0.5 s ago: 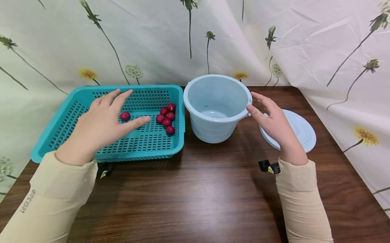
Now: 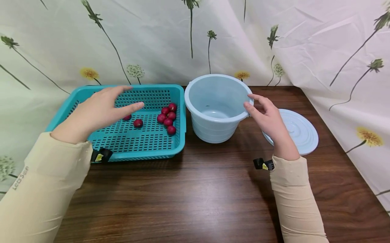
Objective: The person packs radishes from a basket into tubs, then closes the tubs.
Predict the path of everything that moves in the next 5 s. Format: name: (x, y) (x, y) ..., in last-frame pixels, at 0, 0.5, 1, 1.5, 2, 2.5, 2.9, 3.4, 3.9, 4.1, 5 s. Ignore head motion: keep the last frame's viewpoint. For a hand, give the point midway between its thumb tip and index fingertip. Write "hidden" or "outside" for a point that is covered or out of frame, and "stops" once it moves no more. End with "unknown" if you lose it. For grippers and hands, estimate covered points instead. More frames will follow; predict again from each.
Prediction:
red radish: (127, 117) (127, 117) (127, 117) (127, 117) (127, 117) (127, 117) (127, 116) (129, 117) (130, 117) (130, 114) (131, 94)
left hand: (131, 95) (129, 88) (123, 86) (118, 92) (117, 100) (121, 107) (120, 110) (121, 116) (123, 118) (122, 115) (126, 94)

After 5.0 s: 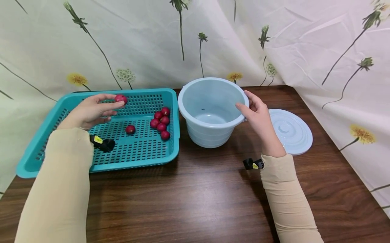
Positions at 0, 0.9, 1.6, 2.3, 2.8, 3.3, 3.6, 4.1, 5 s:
red radish: (121, 100) (151, 96) (178, 92) (202, 87) (210, 89) (211, 92) (211, 93) (213, 117) hidden
left hand: (116, 100) (143, 96) (171, 92) (194, 86) (203, 88) (204, 92) (204, 92) (204, 92) (202, 89)

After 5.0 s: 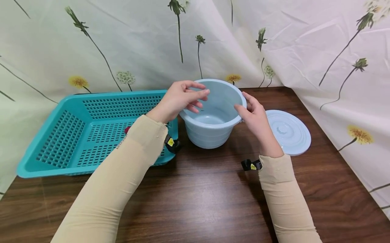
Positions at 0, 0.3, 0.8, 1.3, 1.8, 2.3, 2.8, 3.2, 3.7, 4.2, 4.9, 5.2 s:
left hand: (200, 90) (191, 85) (160, 76) (137, 85) (126, 97) (122, 110) (119, 116) (121, 126) (123, 129) stops

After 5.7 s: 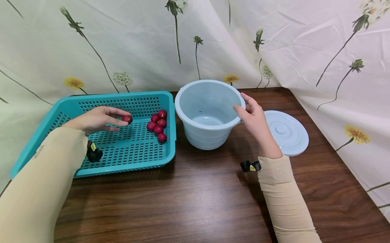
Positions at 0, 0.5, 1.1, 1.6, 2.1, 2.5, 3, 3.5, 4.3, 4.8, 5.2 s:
red radish: (127, 119) (132, 112) (145, 107) (155, 103) (167, 98) (172, 98) (186, 96) (203, 96) (213, 99) (214, 100) (215, 102)
left hand: (122, 119) (126, 111) (139, 107) (150, 102) (161, 97) (166, 96) (177, 94) (194, 94) (204, 99) stops

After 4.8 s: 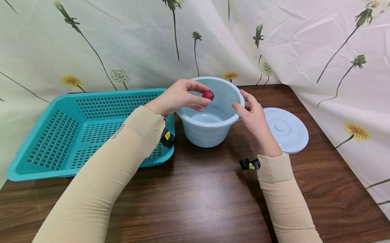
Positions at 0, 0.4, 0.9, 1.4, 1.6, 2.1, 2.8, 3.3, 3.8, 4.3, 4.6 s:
red radish: (208, 96) (209, 98) (206, 114) stops
left hand: (202, 96) (202, 96) (202, 95) (198, 87) (187, 80) (159, 82) (147, 99) (152, 107) (154, 110) stops

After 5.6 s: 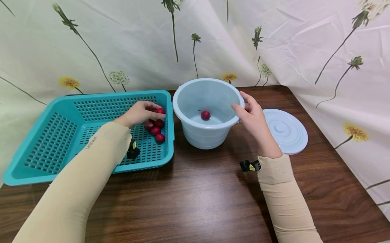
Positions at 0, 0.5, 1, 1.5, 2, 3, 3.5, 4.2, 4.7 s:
red radish: (160, 112) (160, 104) (163, 96) (167, 92) (173, 87) (196, 88) (209, 92) (211, 98) (212, 100)
left hand: (156, 112) (156, 103) (159, 95) (164, 92) (170, 87) (192, 88) (205, 91) (208, 98) (209, 100)

